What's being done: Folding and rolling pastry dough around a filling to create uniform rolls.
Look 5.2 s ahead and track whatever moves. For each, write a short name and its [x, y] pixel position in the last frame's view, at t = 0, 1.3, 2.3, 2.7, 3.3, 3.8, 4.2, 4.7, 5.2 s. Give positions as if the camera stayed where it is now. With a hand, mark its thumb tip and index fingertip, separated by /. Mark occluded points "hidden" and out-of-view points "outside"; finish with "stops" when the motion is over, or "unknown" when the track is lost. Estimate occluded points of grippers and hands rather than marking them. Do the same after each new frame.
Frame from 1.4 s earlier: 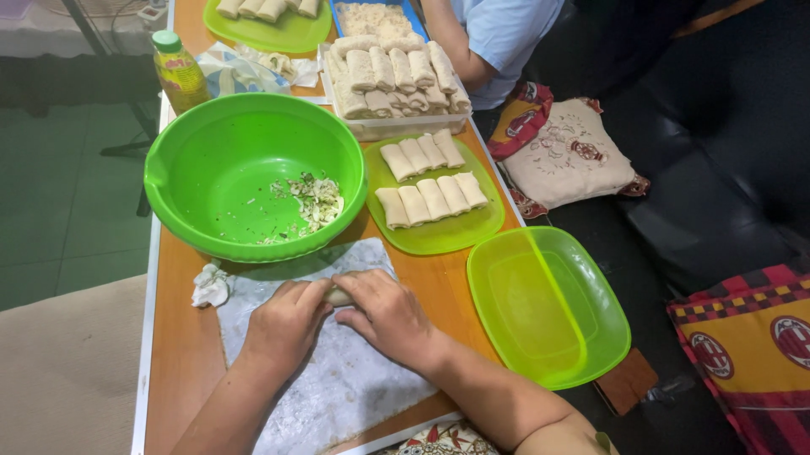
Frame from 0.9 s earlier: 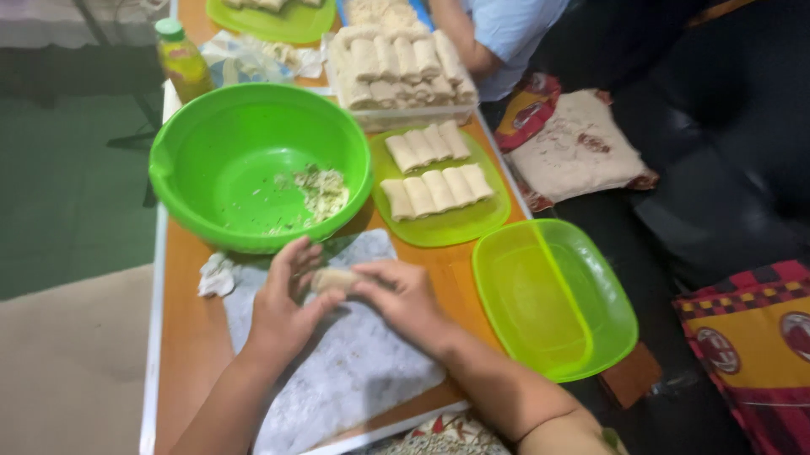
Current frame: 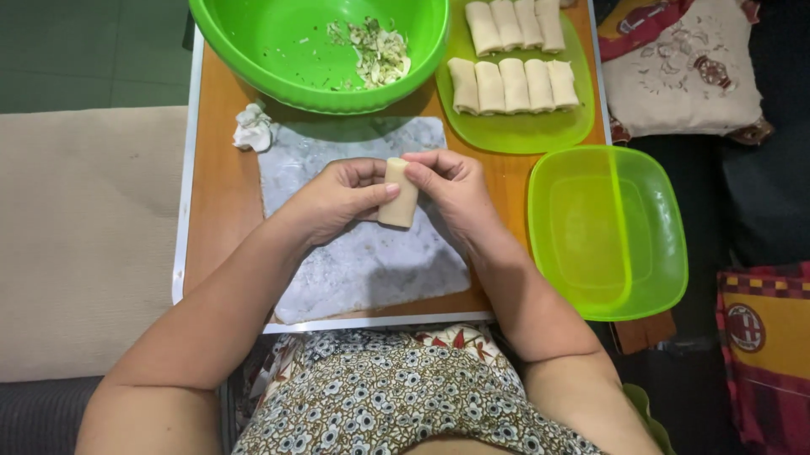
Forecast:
filled dough roll: [399, 193] [384, 166] [390, 180] [387, 188] [391, 187] [388, 183] [390, 189] [393, 189] [397, 182]
left hand: [394, 187]/[408, 178] [377, 167]/[374, 152] [376, 168]/[383, 162] [380, 179]/[384, 154] [386, 183]/[390, 171] [385, 185]/[386, 156] [383, 188]/[387, 162] stops
right hand: [412, 168]/[405, 159] [406, 177]/[403, 163] [404, 185]/[399, 168] [399, 193]/[394, 172] [400, 192]/[395, 175] [399, 193]/[396, 175] [395, 201]/[397, 166] [396, 199]/[397, 171] [402, 193]/[402, 165]

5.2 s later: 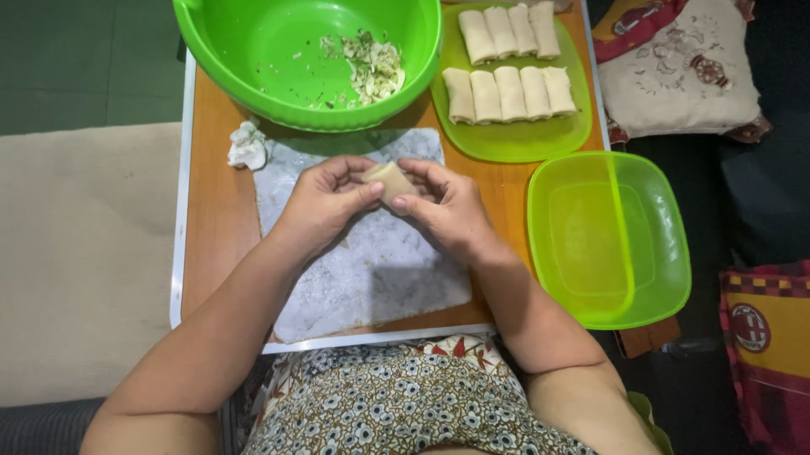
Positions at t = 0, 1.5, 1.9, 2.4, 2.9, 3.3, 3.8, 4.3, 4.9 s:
filled dough roll: [394, 186] [391, 186] [389, 191] [492, 106] [458, 29] [447, 39] [459, 47] stops
large green mixing bowl: [309, 32] [309, 32] [309, 32] [309, 32] [309, 32] [309, 32] [309, 32] [342, 35] [360, 40]
left hand: [376, 188]/[379, 169] [377, 184]/[382, 166] [379, 186]/[380, 155] [382, 182]/[376, 139] [369, 169]/[373, 135] [365, 167]/[375, 136] [339, 142]/[296, 112] [295, 101]/[253, 58] [302, 124]/[268, 73]
right hand: [398, 198]/[397, 170] [400, 202]/[395, 177] [402, 193]/[394, 177] [511, 106]/[513, 87] [479, 19]/[491, 3] [455, 31]/[469, 22] outside [355, 134]/[350, 122] [366, 70]/[347, 39]

